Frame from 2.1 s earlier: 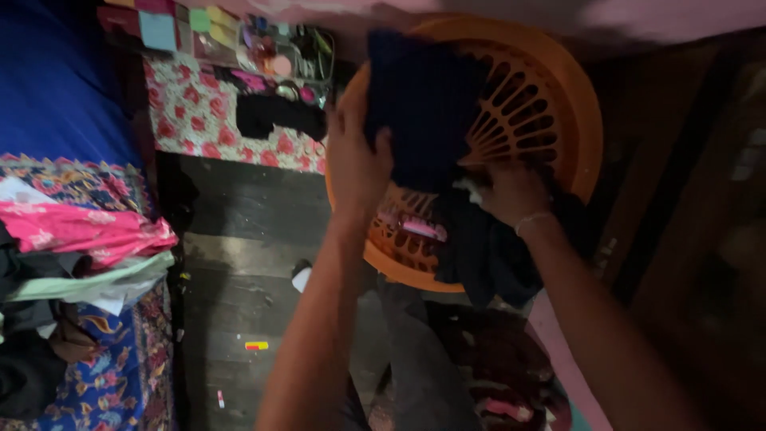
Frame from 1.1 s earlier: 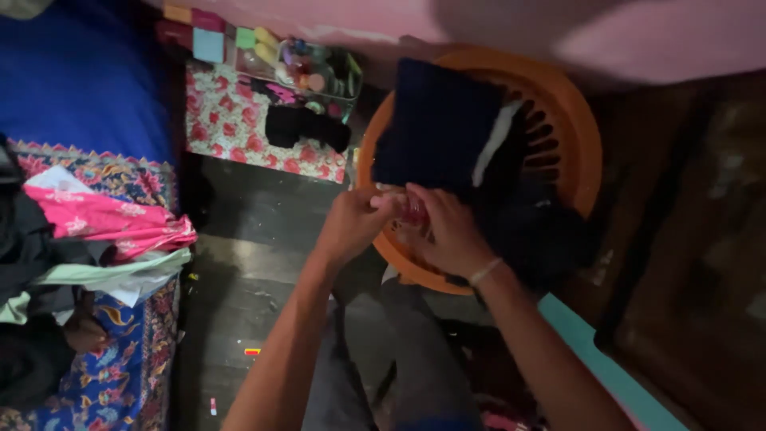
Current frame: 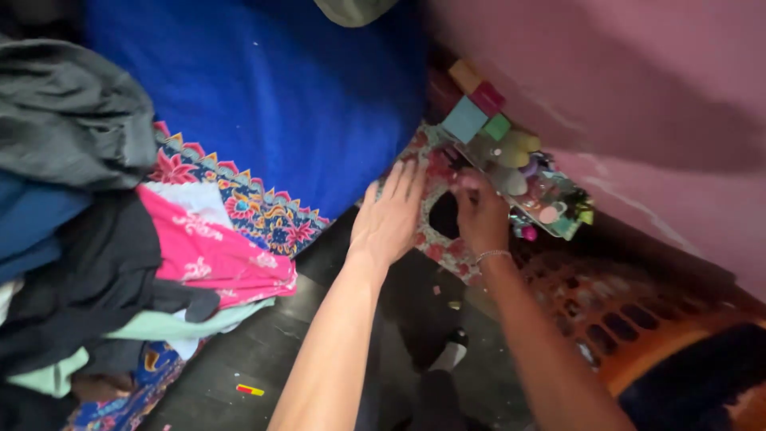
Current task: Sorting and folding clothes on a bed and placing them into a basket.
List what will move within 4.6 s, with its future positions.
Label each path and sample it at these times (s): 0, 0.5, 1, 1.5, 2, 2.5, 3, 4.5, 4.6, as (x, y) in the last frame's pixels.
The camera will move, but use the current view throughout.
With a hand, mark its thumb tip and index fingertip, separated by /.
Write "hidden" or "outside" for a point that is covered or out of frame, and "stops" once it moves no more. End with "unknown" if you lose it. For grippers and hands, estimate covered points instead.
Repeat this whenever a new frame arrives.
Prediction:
small pink bottle: (461, 171) (450, 148) (446, 158) stops
left hand: (411, 216)/(416, 170) (391, 199)/(402, 161) (425, 219)/(435, 161) (595, 407)/(631, 365) outside outside outside outside outside
right hand: (453, 188)/(464, 173) (447, 147)/(448, 132) (483, 201)/(496, 177) outside outside outside outside outside outside

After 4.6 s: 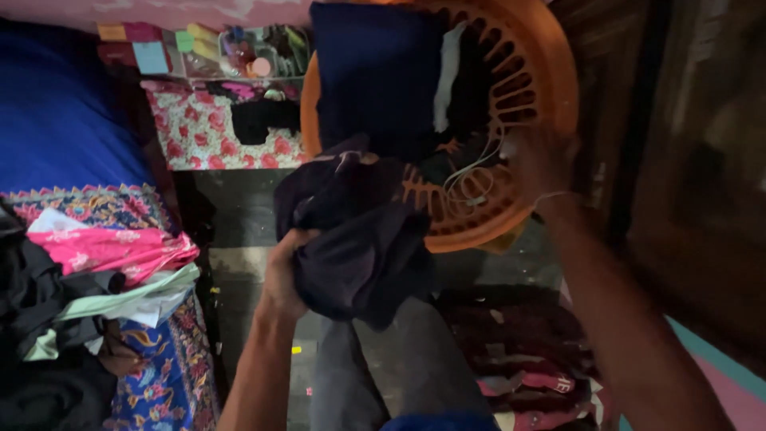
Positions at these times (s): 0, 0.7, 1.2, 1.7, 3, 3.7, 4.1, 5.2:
dark garment with white stripe: (351, 236) (329, 239) (325, 231) (334, 222) outside outside outside outside
white and black cloth: (457, 79) (450, 80) (453, 85) (509, 119) (448, 127) stops
left hand: (306, 235)/(324, 237) (289, 238)/(308, 235) (300, 235)/(310, 224) (307, 230)/(312, 218) outside outside outside outside
right hand: (506, 160)/(510, 129) (440, 127)/(477, 88) (458, 122)/(460, 121) (551, 141)/(557, 138) outside outside outside outside

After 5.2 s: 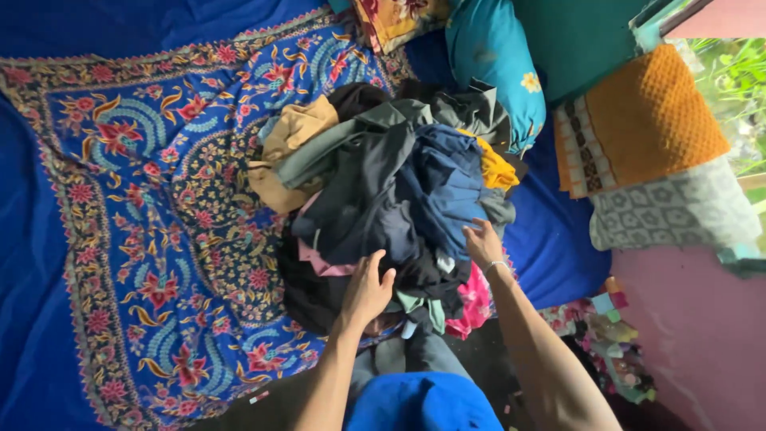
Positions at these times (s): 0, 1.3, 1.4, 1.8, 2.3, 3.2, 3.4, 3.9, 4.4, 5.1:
blue trousers: (445, 186) (635, 281) (648, 322) outside outside outside outside outside outside outside
left hand: (392, 272)/(383, 250) (438, 334)/(423, 302) (449, 346)/(427, 302) outside outside outside outside outside outside outside
right hand: (465, 230)/(473, 219) (629, 297)/(616, 282) (639, 336)/(629, 317) outside outside outside outside outside outside outside

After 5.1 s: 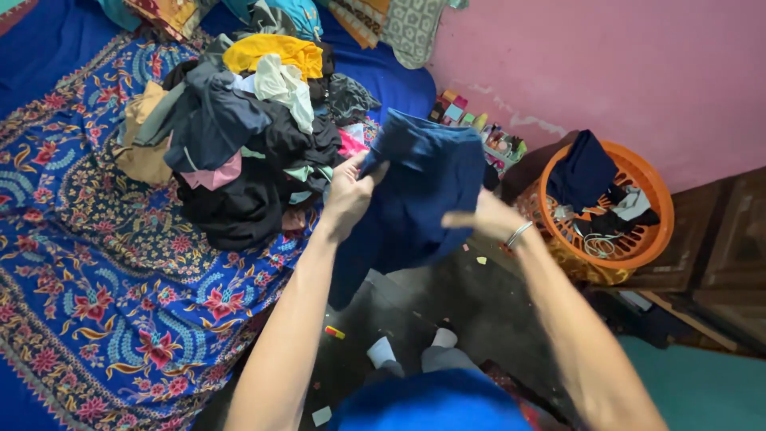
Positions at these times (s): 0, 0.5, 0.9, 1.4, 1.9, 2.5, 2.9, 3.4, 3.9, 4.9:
blue trousers: (413, 198) (404, 226) (445, 183) (380, 226) (265, 256) (30, 238) outside outside (111, 247) (158, 260)
left hand: (387, 166)/(393, 161) (325, 165)/(352, 183) (377, 201)/(383, 209) (335, 214)/(347, 206) (193, 254)/(209, 251) outside unknown
right hand: (445, 222)/(438, 192) (459, 189)/(446, 180) (502, 135)/(490, 123) (444, 188)/(438, 196) (300, 197)/(296, 201) outside outside (8, 223)/outside (216, 267)/(200, 268) (202, 258)/(209, 254)

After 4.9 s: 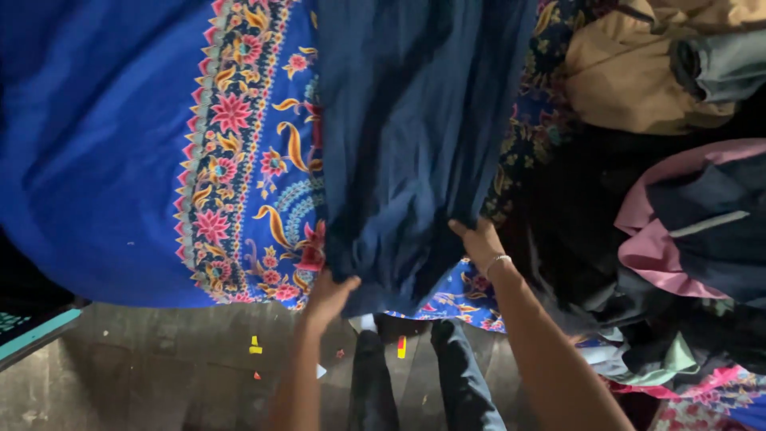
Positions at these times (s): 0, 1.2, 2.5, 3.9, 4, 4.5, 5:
blue trousers: (416, 150) (326, 143) (324, 136) (295, 131) (286, 134) (273, 139) (284, 140)
left hand: (356, 277)/(337, 251) (210, 273)/(236, 272) (190, 291)/(198, 292) (208, 282)/(196, 275) (202, 276)/(175, 262) (216, 286)/(212, 273) (207, 283)/(160, 296)
right hand: (448, 222)/(453, 215) (505, 58)/(495, 64) (570, 8)/(567, 6) (378, 141)/(376, 95) (374, 144)/(372, 97) (307, 188)/(284, 150) (297, 191)/(295, 176)

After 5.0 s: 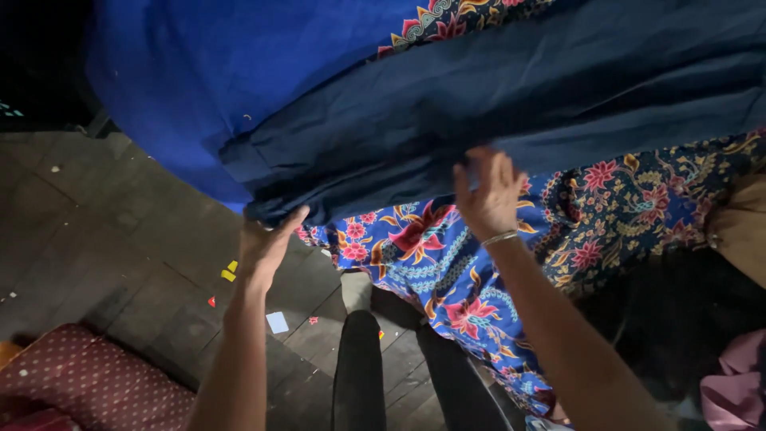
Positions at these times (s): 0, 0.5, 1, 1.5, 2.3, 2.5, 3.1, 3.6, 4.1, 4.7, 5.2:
blue trousers: (491, 110) (539, 111) (592, 97) (604, 98) (605, 133) (655, 122) (647, 142) (613, 131) (636, 259) outside outside
left hand: (302, 208)/(235, 191) (420, 195)/(401, 177) (519, 135)/(485, 123) (515, 158)/(481, 154) (562, 219)/(532, 179) (706, 223)/(688, 188) (669, 109)/(649, 50) (582, 138)/(540, 130) (617, 260)/(573, 237) outside outside
right hand: (460, 167)/(469, 152) (376, 228)/(403, 170) (650, 119)/(612, 114) (670, 118)/(649, 97) (525, 250)/(571, 203) (621, 199)/(612, 188) (655, 163)/(644, 156) (603, 179)/(604, 190) (628, 332)/(610, 303) outside outside

